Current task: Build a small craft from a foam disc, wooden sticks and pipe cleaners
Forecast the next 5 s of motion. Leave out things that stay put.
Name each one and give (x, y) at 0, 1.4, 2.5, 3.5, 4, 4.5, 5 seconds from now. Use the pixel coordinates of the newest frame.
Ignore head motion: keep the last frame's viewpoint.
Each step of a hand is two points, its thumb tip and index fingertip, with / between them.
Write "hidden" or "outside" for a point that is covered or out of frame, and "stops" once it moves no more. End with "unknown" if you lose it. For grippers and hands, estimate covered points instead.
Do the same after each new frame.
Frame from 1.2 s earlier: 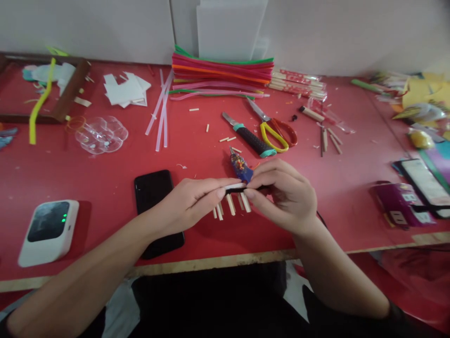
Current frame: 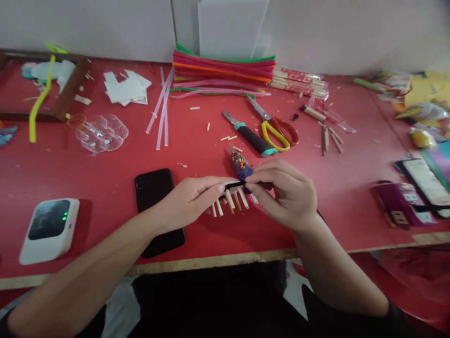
white foam disc with wooden sticks: (229, 191) (231, 191) (225, 194) (229, 213) (227, 212) (223, 195) (222, 187)
black pipe cleaner: (236, 185) (237, 187) (228, 191) (232, 202) (231, 200) (234, 179) (232, 178)
left hand: (225, 186)/(238, 183) (224, 189)/(239, 181) (225, 197)/(230, 192) (231, 209)/(227, 206) (229, 206)/(223, 204) (220, 187)/(215, 189) (218, 180)/(212, 182)
right hand: (251, 184)/(246, 184) (246, 189)/(249, 191) (240, 191)/(235, 187) (235, 201)/(233, 204) (236, 198)/(235, 193) (251, 183)/(248, 173) (253, 198)/(259, 179)

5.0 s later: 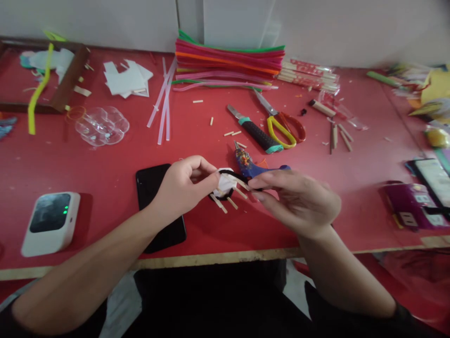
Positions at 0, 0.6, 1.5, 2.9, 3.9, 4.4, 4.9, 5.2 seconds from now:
white foam disc with wooden sticks: (225, 184) (222, 179) (225, 168) (238, 205) (227, 221) stops
black pipe cleaner: (236, 175) (232, 173) (230, 176) (241, 197) (236, 208) stops
left hand: (221, 176)/(215, 178) (218, 170)/(212, 174) (219, 166)/(213, 168) (234, 201)/(233, 201) (231, 210)/(229, 209) stops
right hand: (257, 196)/(267, 177) (249, 200)/(240, 207) (243, 205)/(237, 204) (250, 187)/(251, 191) (243, 203)/(238, 208) (242, 209)/(237, 210) (240, 206)/(241, 212) (236, 207)/(236, 210)

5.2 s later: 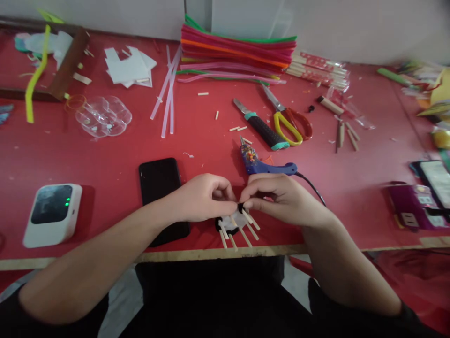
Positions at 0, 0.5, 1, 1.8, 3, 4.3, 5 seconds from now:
white foam disc with wooden sticks: (233, 220) (233, 221) (234, 220) (239, 210) (241, 202) (238, 219) (234, 213)
black pipe cleaner: (240, 207) (239, 206) (239, 204) (241, 197) (242, 183) (241, 204) (238, 199)
left hand: (237, 209)/(231, 207) (237, 208)/(232, 208) (240, 211)/(232, 206) (239, 205)/(232, 200) (239, 189)/(229, 186) (244, 203)/(241, 202) (239, 202)/(237, 195)
right hand: (242, 203)/(241, 207) (242, 202)/(247, 206) (243, 200)/(248, 207) (247, 194)/(248, 196) (253, 193)/(253, 185) (246, 209)/(244, 201) (248, 201)/(244, 200)

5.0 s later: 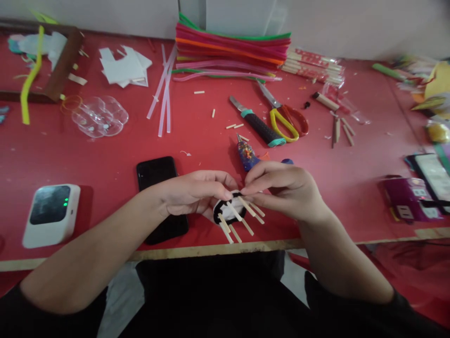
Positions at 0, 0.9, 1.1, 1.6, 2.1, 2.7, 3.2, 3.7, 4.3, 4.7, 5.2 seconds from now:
white foam disc with wooden sticks: (231, 208) (224, 169) (220, 163) (220, 163) (190, 138) (200, 145) (207, 153) (216, 175) (215, 163) (215, 164) (210, 146)
black pipe cleaner: (235, 194) (213, 160) (208, 152) (206, 151) (167, 125) (180, 129) (188, 138) (199, 160) (199, 148) (197, 149) (195, 135)
blue hot glue gun: (251, 160) (260, 168) (258, 169) (302, 170) (310, 165) (315, 173) (324, 173) stops
left hand: (236, 197)/(234, 191) (216, 157)/(220, 154) (209, 151)/(217, 145) (206, 149)/(219, 143) (170, 125)/(199, 114) (179, 130)/(209, 113) (182, 137)/(211, 128) (196, 160)/(209, 152) (196, 149)/(217, 142) (195, 146)/(221, 144) (191, 129)/(213, 130)
right hand: (245, 197)/(241, 195) (273, 170)/(274, 150) (276, 173)/(265, 165) (322, 169)/(311, 164) (325, 156)/(315, 155) (333, 162)/(315, 164) (294, 151)/(282, 141) (271, 144)/(255, 151) (300, 130)/(284, 150) (274, 146)/(260, 161) (243, 164)/(239, 182)

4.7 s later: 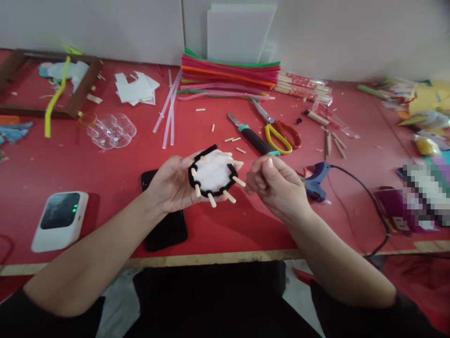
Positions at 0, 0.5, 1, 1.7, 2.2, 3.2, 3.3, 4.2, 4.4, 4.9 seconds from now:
white foam disc with wooden sticks: (213, 175) (209, 158) (221, 173) (215, 165) (203, 154) (182, 134) (183, 134) (188, 137) stops
black pipe cleaner: (198, 161) (196, 148) (212, 163) (203, 154) (194, 151) (180, 144) (181, 144) (185, 149) stops
left hand: (196, 158)/(218, 156) (193, 143)/(212, 144) (211, 166)/(206, 152) (202, 154)/(206, 146) unknown
right hand: (265, 159)/(254, 172) (238, 175)/(236, 191) (235, 176)/(235, 185) (247, 169)/(245, 174) (284, 156)/(282, 162) (252, 179)/(235, 161) (248, 181)/(233, 160) (258, 177)/(244, 172) (254, 181)/(244, 177) (252, 181)/(264, 164)

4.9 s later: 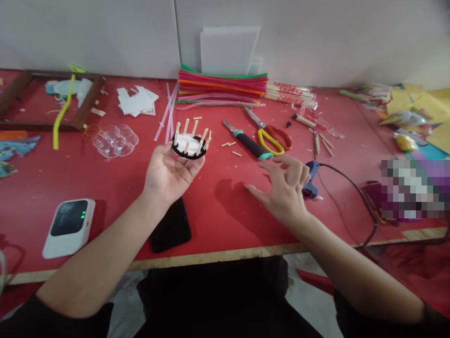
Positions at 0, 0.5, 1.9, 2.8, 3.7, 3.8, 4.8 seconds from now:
white foam disc with wooden sticks: (189, 146) (189, 146) (196, 150) (219, 182) (218, 179) (217, 178) (213, 159)
black pipe cleaner: (187, 156) (187, 156) (193, 161) (213, 173) (217, 179) (217, 177) (216, 160)
left hand: (174, 138)/(182, 137) (174, 139)/(182, 137) (181, 145)/(188, 141) (215, 178)/(216, 160) (218, 178)/(214, 169) (219, 177)/(213, 168) (217, 174)/(212, 148)
right hand: (249, 182)/(259, 165) (246, 186)/(266, 151) (315, 91)/(320, 112) (223, 164)/(220, 165) (221, 164)/(226, 167) (221, 163)/(226, 166) (224, 149)/(226, 157)

